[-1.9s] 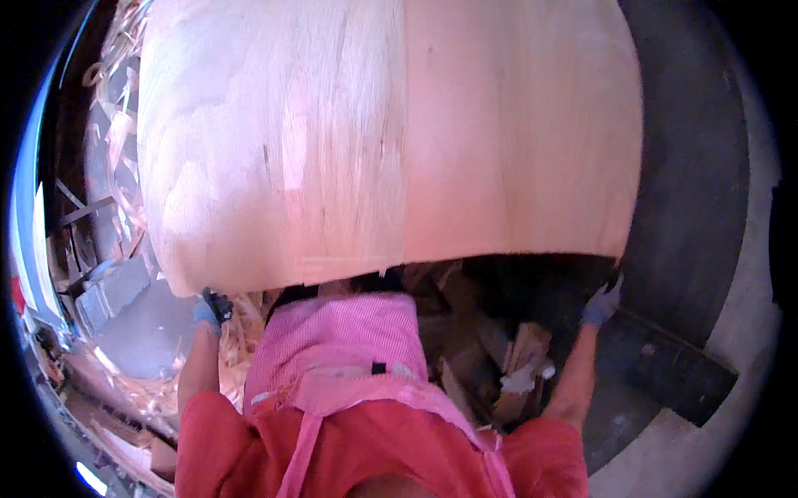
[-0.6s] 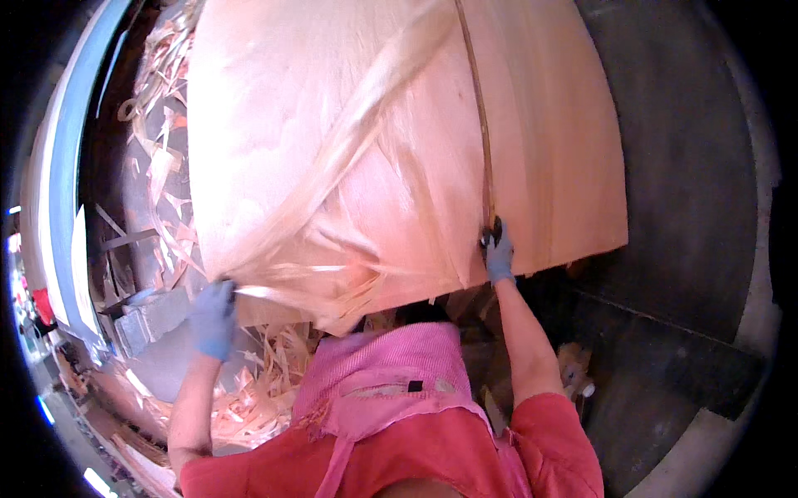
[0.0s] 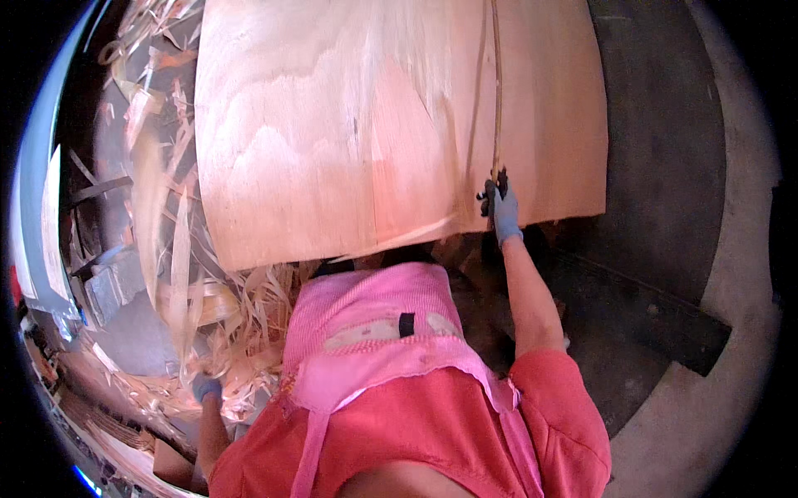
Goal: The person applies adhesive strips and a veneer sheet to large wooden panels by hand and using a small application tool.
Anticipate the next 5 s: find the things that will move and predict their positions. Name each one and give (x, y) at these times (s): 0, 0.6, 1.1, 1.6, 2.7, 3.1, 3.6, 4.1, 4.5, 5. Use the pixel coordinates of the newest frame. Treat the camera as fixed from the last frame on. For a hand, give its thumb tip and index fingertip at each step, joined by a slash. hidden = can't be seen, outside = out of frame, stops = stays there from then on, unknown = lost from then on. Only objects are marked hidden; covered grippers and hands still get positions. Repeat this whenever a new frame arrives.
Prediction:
long thin wooden stick: (497, 100) (482, 146) (482, 146) (508, 54) (172, 2) (83, 62) hidden hidden hidden hidden
bunch of torn veneer strips: (181, 280) (275, 300) (273, 308) (227, 322) hidden hidden hidden hidden hidden hidden
ragged veneer offcut: (52, 218) (52, 218) (52, 218) (52, 218) (61, 240) (83, 276) (119, 389) (140, 422) (125, 418) (131, 411)
small flat black knife: (486, 199) hidden hidden hidden (301, 136) (187, 127) (88, 208) (51, 259) (51, 218) (49, 236)
left hand: (211, 375)/(204, 371) (263, 303)/(257, 284) (249, 292)/(241, 287) (178, 373)/(178, 378) (73, 260)/(66, 264) (99, 290)/(98, 292) (149, 415)/(150, 410) (154, 434)/(154, 434) (135, 434)/(136, 435) (134, 423)/(134, 425)
right hand: (488, 185)/(492, 177) (455, 232)/(453, 209) (489, 209)/(496, 195) (508, 172)/(512, 162) (278, 138)/(290, 119) (175, 133)/(179, 115) (82, 232)/(86, 218) (48, 263)/(53, 259) (49, 225)/(53, 211) (49, 238)/(49, 229)

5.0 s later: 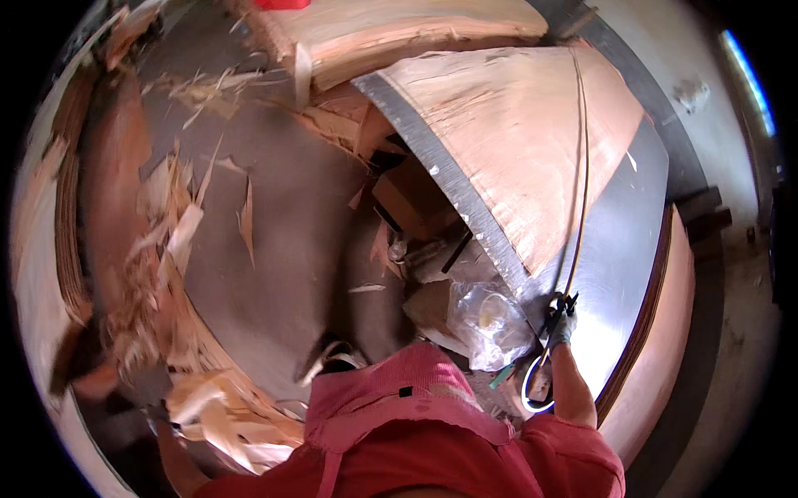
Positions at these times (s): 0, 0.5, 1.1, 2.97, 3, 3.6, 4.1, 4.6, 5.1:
long thin wooden stick: (586, 187) (585, 186) (583, 164) (520, 128) (520, 128) (520, 128) (520, 128) (520, 128) (449, 185)
large cracked veneer sheet: (517, 137) (517, 137) (517, 137) (517, 137) (517, 137) (520, 161) (518, 160) (503, 168) (518, 155)
left hand: (158, 389)/(149, 383) (332, 160)/(333, 133) (425, 144)/(437, 116) (409, 123)/(415, 131) (418, 126)/(422, 134) (525, 271)/(531, 278) (528, 259)/(534, 266) (527, 233)/(535, 237) (456, 106)/(462, 110)
right hand: (561, 298)/(564, 293) (555, 316)/(559, 313) (528, 299)/(533, 298) (466, 278)/(478, 274) (468, 281)/(480, 278) (447, 284)/(470, 278) (468, 287)/(486, 281) (431, 198)/(458, 192) (420, 213)/(431, 212)

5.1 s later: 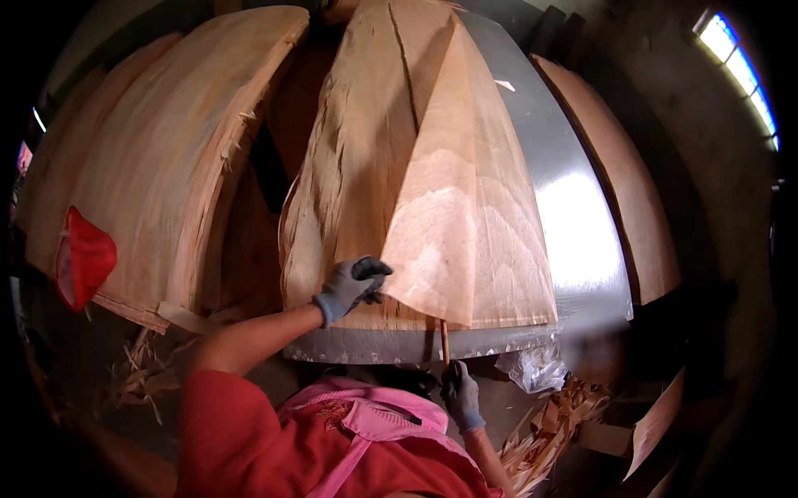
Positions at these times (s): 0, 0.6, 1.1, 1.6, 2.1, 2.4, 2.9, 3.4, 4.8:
long thin wooden stick: (444, 336) (449, 335) (437, 210) (447, 189) (439, 171) (439, 168) (474, 150) (561, 177) (609, 322)
large cracked veneer sheet: (424, 199) (412, 183) (402, 214) (407, 220) (400, 224) (381, 210) (361, 186) (395, 165) (469, 196)
small flat black knife: hidden hidden (453, 334) (479, 316) (471, 316) (470, 313) (495, 317) hidden hidden
left hand: (383, 279)/(389, 273) (314, 311)/(318, 304) (333, 323)/(336, 318) (273, 333)/(264, 318) (260, 314)/(258, 308) (222, 290)/(220, 284) (163, 257)/(159, 237) (274, 270)/(273, 261) (513, 340)/(510, 333)
right hand: (448, 374)/(451, 362) (450, 359)/(458, 337) (455, 311)/(453, 313) (459, 318)/(480, 298) (446, 320)/(456, 303) (441, 317)/(455, 299) (467, 319)/(479, 304) (535, 318)/(553, 302) (609, 317)/(615, 307)

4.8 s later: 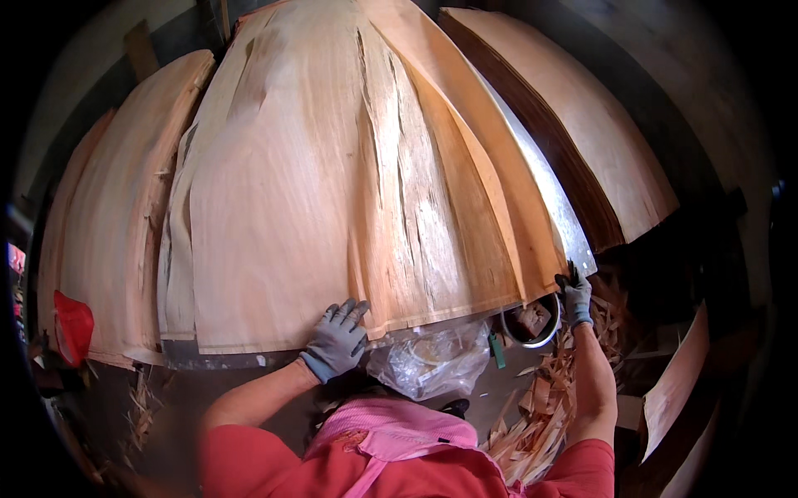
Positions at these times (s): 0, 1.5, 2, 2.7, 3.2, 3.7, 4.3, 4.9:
long thin wooden stick: (559, 284) (572, 280) (574, 284) (585, 282) (549, 172) (546, 167) (579, 218) (649, 249)
large cracked veneer sheet: (355, 181) (381, 175) (410, 179) (414, 196) (399, 178) stops
left hand: (363, 340)/(357, 332) (361, 287)/(342, 263) unknown
right hand: (557, 276)/(565, 260) (578, 299)/(583, 285) (581, 302)/(582, 295) (592, 297)/(591, 290) (589, 293)/(590, 286) (595, 322)/(596, 316) (610, 363)/(613, 359) (655, 284)/(659, 274)

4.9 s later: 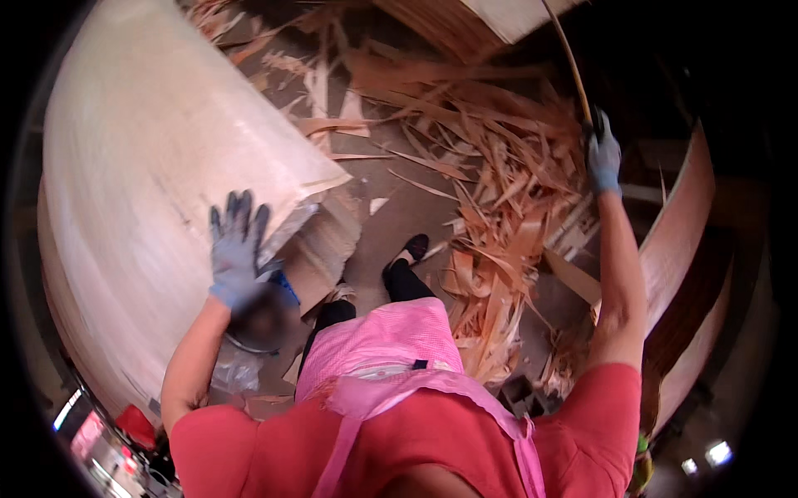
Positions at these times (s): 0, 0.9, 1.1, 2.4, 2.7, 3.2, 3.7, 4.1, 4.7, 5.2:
long thin wooden stick: (570, 56) (544, 71) stops
wide orange veneer strip: hidden hidden hidden hidden hidden hidden hidden (479, 110) (446, 116) (460, 84)
left hand: (279, 258)/(262, 204) (277, 233)/(266, 188) (284, 238)/(280, 192) (272, 169)/(246, 138) (259, 183)/(240, 146) (265, 196)/(231, 164) (258, 224)/(214, 191) (273, 212)/(230, 178) (273, 196)/(250, 149) (309, 184)/(263, 136)
right hand: (593, 127)/(599, 107) (423, 346)/(427, 340) (433, 365)/(434, 365) (489, 271)/(491, 254) (516, 183)/(517, 170) (518, 144)/(519, 135) (509, 113)/(512, 108) (504, 137)/(503, 131) (479, 191)/(472, 168) (514, 184)/(509, 143)

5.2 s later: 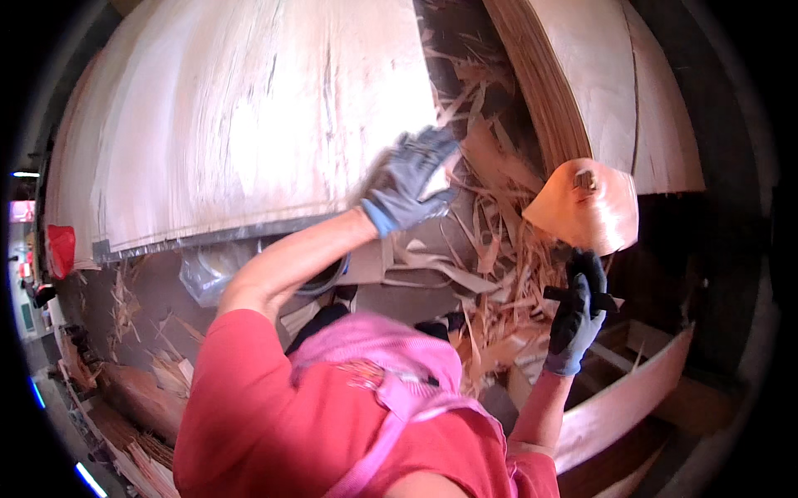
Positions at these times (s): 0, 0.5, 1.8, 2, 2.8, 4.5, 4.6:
wide orange veneer strip: (586, 205) (582, 231) (518, 164) (488, 237) (343, 139) (297, 138) (299, 139)
small flat black knife: (582, 299) (513, 389) (557, 244) (523, 217) (500, 242) (416, 295) (417, 291)
left hand: (451, 194)/(455, 138) (476, 278)/(445, 202) (477, 202)/(485, 186) (484, 211)/(478, 157) (241, 75)/(253, 77) (247, 83)/(250, 81) (250, 75)/(256, 73)
right hand: (580, 280)/(590, 255) (538, 375)/(571, 334) (661, 208)/(668, 124) (577, 103)/(571, 63) (497, 228)/(503, 214) (394, 300)/(409, 277) (395, 295)/(412, 274)

